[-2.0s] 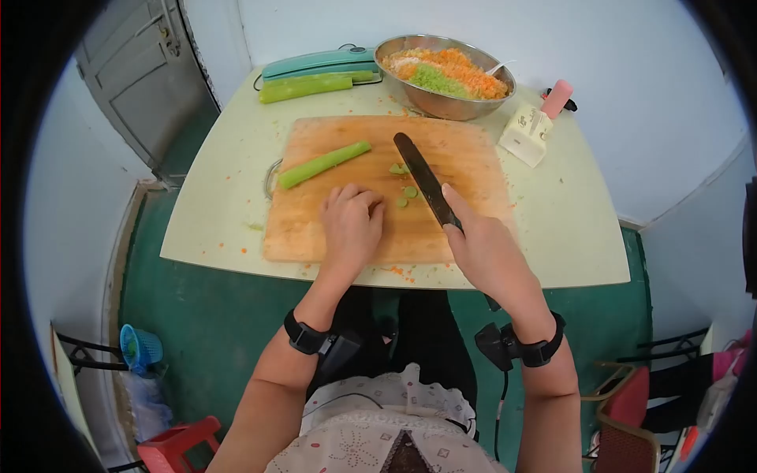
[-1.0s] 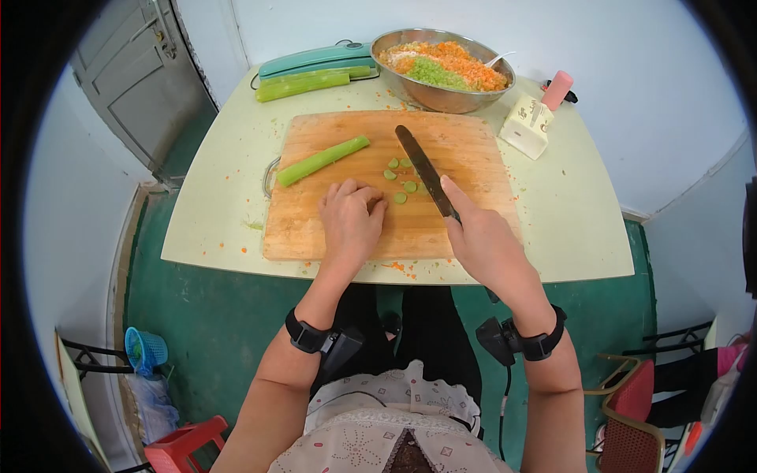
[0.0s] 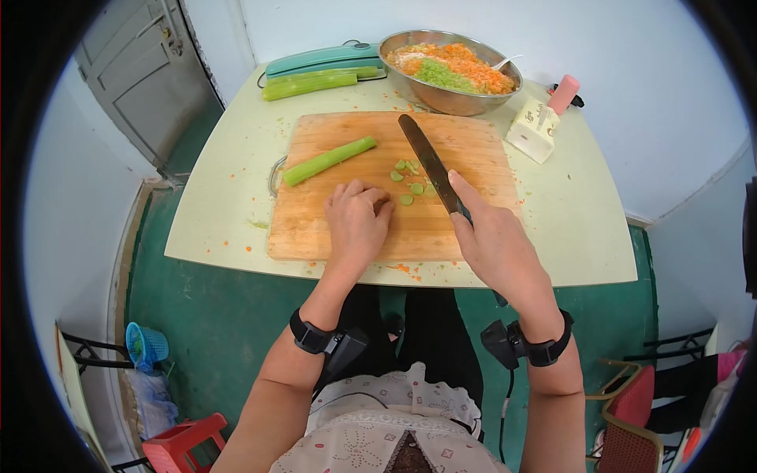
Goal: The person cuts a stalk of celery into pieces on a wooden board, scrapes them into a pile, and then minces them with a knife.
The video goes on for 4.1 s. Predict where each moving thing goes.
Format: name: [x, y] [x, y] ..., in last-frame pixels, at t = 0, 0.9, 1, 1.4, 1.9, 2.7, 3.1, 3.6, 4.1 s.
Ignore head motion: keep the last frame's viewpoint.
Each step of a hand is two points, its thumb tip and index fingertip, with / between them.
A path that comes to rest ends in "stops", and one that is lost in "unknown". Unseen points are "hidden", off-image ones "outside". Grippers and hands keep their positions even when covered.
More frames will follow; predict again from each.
black kitchen knife: [439, 177] [438, 186] [443, 183] [451, 180] [461, 182] [458, 185] [455, 191] [454, 195] [457, 196]
left hand: [386, 205]/[382, 197] [386, 204]/[383, 197] [385, 204]/[382, 197] [385, 203]/[382, 198] [384, 205]/[381, 197] [381, 201]/[379, 199] [359, 185]/[351, 175] [352, 183]/[338, 170] [358, 183]/[354, 183]
right hand: [458, 220]/[457, 179] [462, 224]/[460, 184] [463, 224]/[461, 184] [480, 216]/[478, 185] [502, 206]/[495, 179] [501, 211]/[494, 185] [499, 213]/[490, 187] [498, 216]/[489, 191] [503, 217]/[496, 193]

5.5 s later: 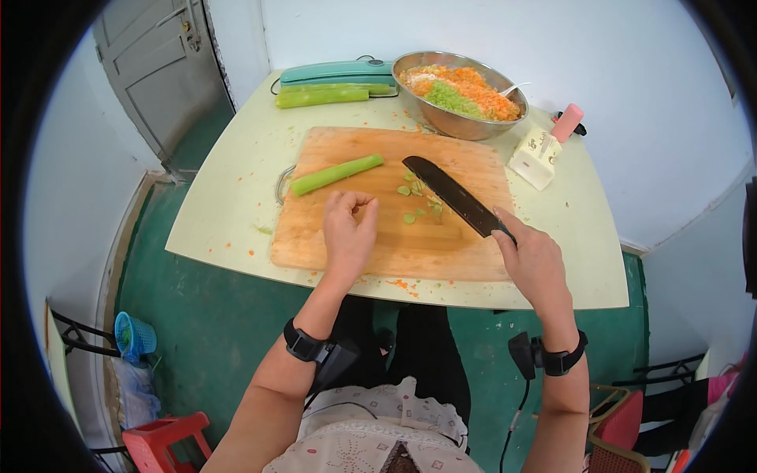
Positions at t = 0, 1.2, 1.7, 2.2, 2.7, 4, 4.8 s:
black kitchen knife: [464, 203] [463, 211] [465, 211] [459, 215] [455, 208] [449, 217] [444, 205]
right hand: [497, 235]/[499, 215] [499, 234]/[497, 210] [501, 234]/[499, 212] [489, 253]/[499, 231] [488, 254]/[493, 222] [475, 261]/[476, 221] [468, 251]/[470, 213]

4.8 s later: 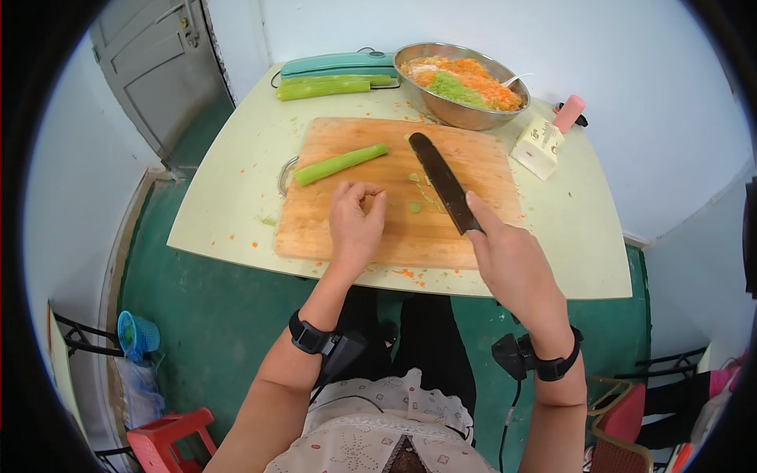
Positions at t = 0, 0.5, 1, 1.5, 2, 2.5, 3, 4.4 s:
black kitchen knife: [451, 193] [444, 207] [457, 210] [455, 201] [439, 222] [455, 210] [445, 223] [442, 210]
left hand: [380, 194]/[376, 194] [381, 196]/[378, 196] [362, 196]/[359, 193] [363, 198]/[360, 196] [359, 196]/[357, 195] [354, 194]/[351, 195] [352, 192]/[350, 194] [340, 186]/[336, 178]
right hand: [476, 238]/[476, 201] [469, 249]/[467, 211] [482, 248]/[482, 210] [478, 249]/[478, 210] [476, 268]/[470, 231] [489, 263]/[487, 223] [482, 270]/[479, 231] [482, 256]/[476, 222]

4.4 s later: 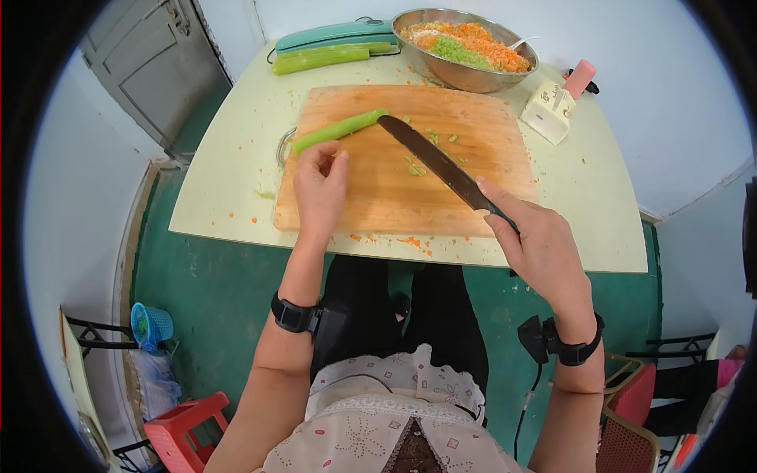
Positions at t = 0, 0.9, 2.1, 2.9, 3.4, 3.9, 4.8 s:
black kitchen knife: [447, 171] [475, 180] [470, 165] [468, 127] [465, 126] [464, 136] [466, 149]
left hand: [339, 153]/[335, 145] [345, 151]/[337, 129] [324, 141]/[321, 125] stops
right hand: [492, 221]/[485, 184] [523, 222]/[520, 189] [527, 190]/[517, 169] [514, 151]/[507, 132] [513, 144]/[504, 126] [512, 161]/[503, 141] [514, 174]/[507, 153]

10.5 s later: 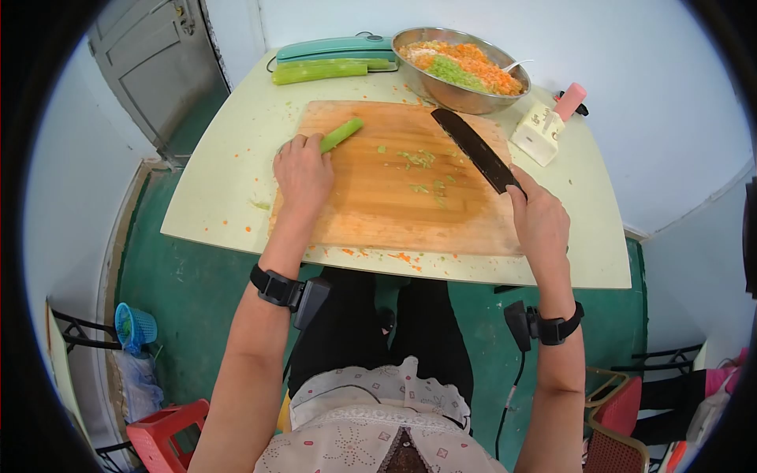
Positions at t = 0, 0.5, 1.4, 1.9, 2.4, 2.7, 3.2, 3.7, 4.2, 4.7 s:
black kitchen knife: [483, 157] [475, 157] [469, 164] [460, 167] [459, 163] [459, 164] [443, 182] [451, 172] [441, 179] [445, 176]
right hand: [511, 193]/[515, 173] [506, 191]/[508, 171] [502, 194]/[503, 175] [496, 201]/[498, 181] [493, 201]/[496, 178] [492, 201]/[495, 179] [479, 220]/[483, 194] [483, 212]/[489, 187] [477, 213]/[482, 189] [470, 218]/[478, 198]

